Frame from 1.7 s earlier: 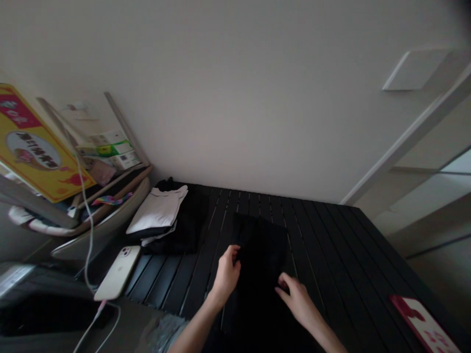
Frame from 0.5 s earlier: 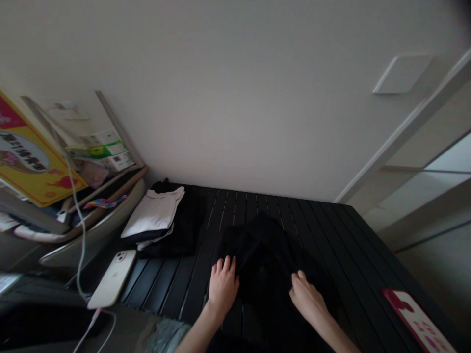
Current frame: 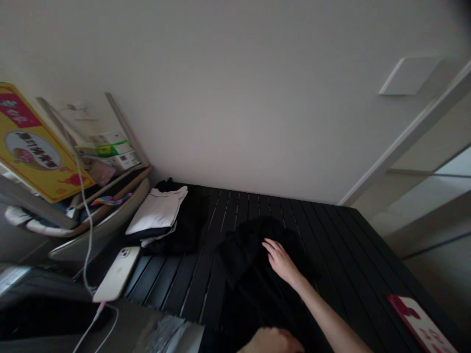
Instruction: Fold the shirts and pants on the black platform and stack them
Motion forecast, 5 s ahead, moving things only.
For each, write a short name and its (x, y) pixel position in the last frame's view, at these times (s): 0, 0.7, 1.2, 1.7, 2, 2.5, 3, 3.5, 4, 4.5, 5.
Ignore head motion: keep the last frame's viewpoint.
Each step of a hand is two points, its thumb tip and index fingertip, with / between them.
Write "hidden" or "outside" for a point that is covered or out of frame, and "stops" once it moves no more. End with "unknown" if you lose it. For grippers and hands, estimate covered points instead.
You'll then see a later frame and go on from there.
black T-shirt: (263, 279) (263, 287) (267, 281) (266, 264) (265, 240) (267, 246) (268, 253) (264, 260) (261, 259) (266, 247) (261, 248)
left hand: outside/(299, 350) (218, 228)/(221, 230) (231, 225)/(234, 213) (219, 209)/(221, 210) (220, 195)/(216, 187) (237, 248)/(235, 253) (231, 277)/(240, 260) (205, 252)/(213, 255) (224, 234)/(226, 229) (210, 214)/(202, 209) (204, 209)/(204, 209)
right hand: (275, 256)/(264, 246) (317, 267)/(309, 254) (304, 233)/(303, 223) (305, 213)/(304, 212) (287, 203)/(292, 192) (288, 251)/(289, 235) (279, 286)/(276, 266) (333, 312)/(318, 310) (302, 247)/(294, 231) (331, 218)/(336, 217) (297, 221)/(303, 215)

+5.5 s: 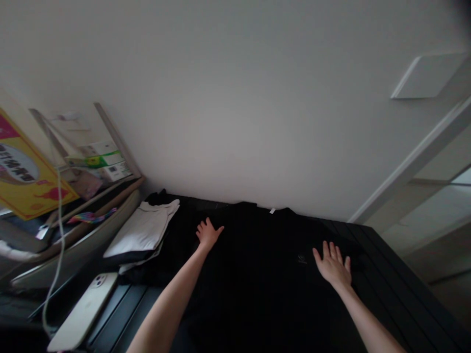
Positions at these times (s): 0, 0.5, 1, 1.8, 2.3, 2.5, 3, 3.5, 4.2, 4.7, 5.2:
black T-shirt: (265, 279) (262, 278) (283, 275) (285, 292) (290, 301) (293, 304) (296, 308) (293, 300) (298, 302) (273, 296) (272, 304)
left hand: (221, 228)/(209, 220) (211, 217)/(209, 220) (272, 222)/(255, 194) (219, 324)/(221, 310) unknown
right hand: (317, 250)/(327, 243) (307, 253)/(309, 238) (257, 283)/(253, 268) (287, 243)/(284, 236) (295, 236)/(293, 224) (293, 255)/(296, 240) (283, 242)/(288, 232) (285, 237)/(289, 226) (332, 242)/(339, 236) (259, 227)/(266, 216) (296, 302)/(297, 283)

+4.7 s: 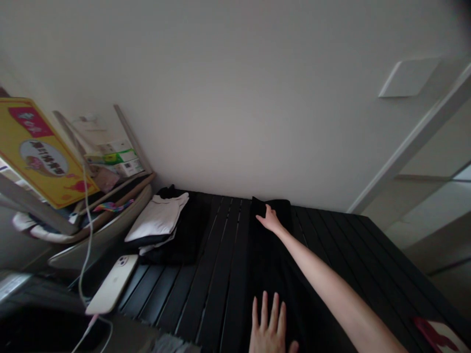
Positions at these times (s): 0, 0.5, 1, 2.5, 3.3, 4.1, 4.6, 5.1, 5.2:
black T-shirt: (276, 273) (275, 278) (284, 299) (287, 337) (289, 350) (282, 279) (276, 279) (279, 279) (284, 275)
left hand: (290, 343)/(286, 304) (287, 341)/(284, 304) (281, 338)/(282, 313) outside/(262, 352) outside (257, 221)/(255, 214) (257, 250)/(252, 237) (253, 266)/(250, 248) (262, 264)/(259, 247)
right hand: (262, 215)/(269, 206) (297, 277)/(298, 263) (345, 339)/(327, 315) outside outside (296, 228)/(299, 218) (286, 253)/(289, 243) (302, 262)/(301, 263) (309, 259)/(307, 257)

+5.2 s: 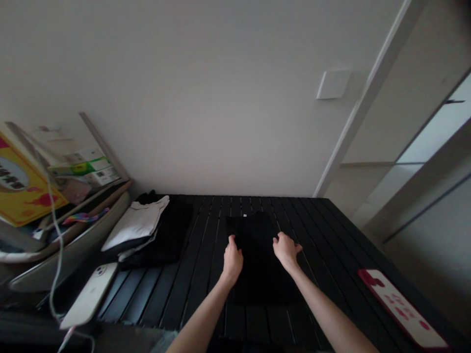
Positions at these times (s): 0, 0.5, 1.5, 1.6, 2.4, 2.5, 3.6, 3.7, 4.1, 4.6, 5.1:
black T-shirt: (258, 257) (324, 215) (305, 219) stops
white T-shirt: (137, 223) (137, 223) (137, 223) (136, 220) (285, 253) (264, 271) (243, 280) (246, 279) (265, 272) (282, 271) (263, 259)
left hand: (239, 251)/(236, 236) (302, 222)/(290, 201) (148, 228)/(150, 226) (150, 228)/(153, 226) (204, 204)/(206, 208) (208, 211)/(209, 213) (218, 241)/(213, 249) (220, 245)/(212, 251) (210, 247)/(213, 234) (212, 251)/(218, 245) (204, 214)/(204, 214)
right hand: (278, 239)/(278, 239) (328, 200)/(338, 193) (278, 246)/(281, 235) (277, 245)/(281, 235) unknown

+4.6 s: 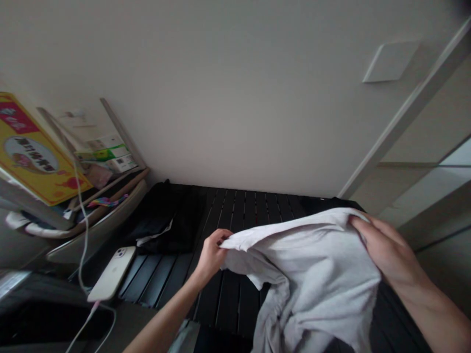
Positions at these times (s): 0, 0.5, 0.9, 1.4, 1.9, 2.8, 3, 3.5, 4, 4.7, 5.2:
white T-shirt: (309, 279) (282, 261) (263, 263) (259, 266) (259, 263) (257, 249) (258, 252) (262, 250) (264, 250) (275, 252) (274, 254)
left hand: (228, 247)/(234, 241) (221, 208)/(220, 207) (251, 239)/(251, 230) (231, 252)/(226, 237) (210, 218)/(206, 205) (218, 217)/(214, 210) (215, 220)/(211, 212) (217, 207)/(212, 204) (221, 195)/(223, 194) (254, 218)/(254, 206) (253, 226)/(252, 215)
right hand: (342, 217)/(328, 218) (309, 207)/(314, 215) (272, 247)/(270, 237) (292, 261)/(288, 247) (307, 226)/(308, 219) (276, 236)/(275, 224) (284, 238)/(280, 225) (241, 290)/(233, 259) unknown

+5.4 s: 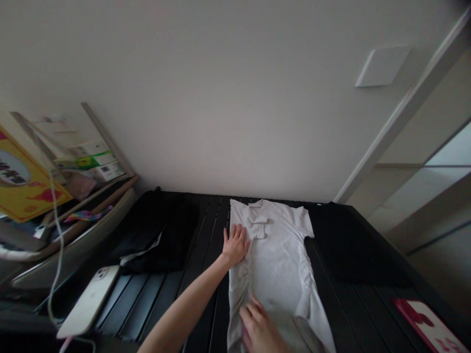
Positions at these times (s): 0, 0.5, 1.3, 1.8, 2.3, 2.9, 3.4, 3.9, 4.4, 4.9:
white T-shirt: (272, 271) (275, 273) (277, 268) (275, 271) (264, 278) (263, 287) (258, 287) (261, 308) (261, 286) (260, 282)
left hand: (251, 241)/(248, 229) (264, 259)/(261, 243) (262, 262)/(260, 244) (263, 263)/(254, 239) (258, 259)/(249, 236) (258, 260)/(252, 239) outside/(258, 337) outside (242, 246)/(239, 228) (241, 264)/(239, 248)
right hand: (251, 328)/(238, 319) (279, 243)/(277, 233) (296, 222)/(307, 217) (283, 213)/(281, 208) (259, 235)/(254, 222) (293, 307)/(273, 288) outside/(272, 328) outside (264, 250)/(262, 231) (268, 262)/(267, 250)

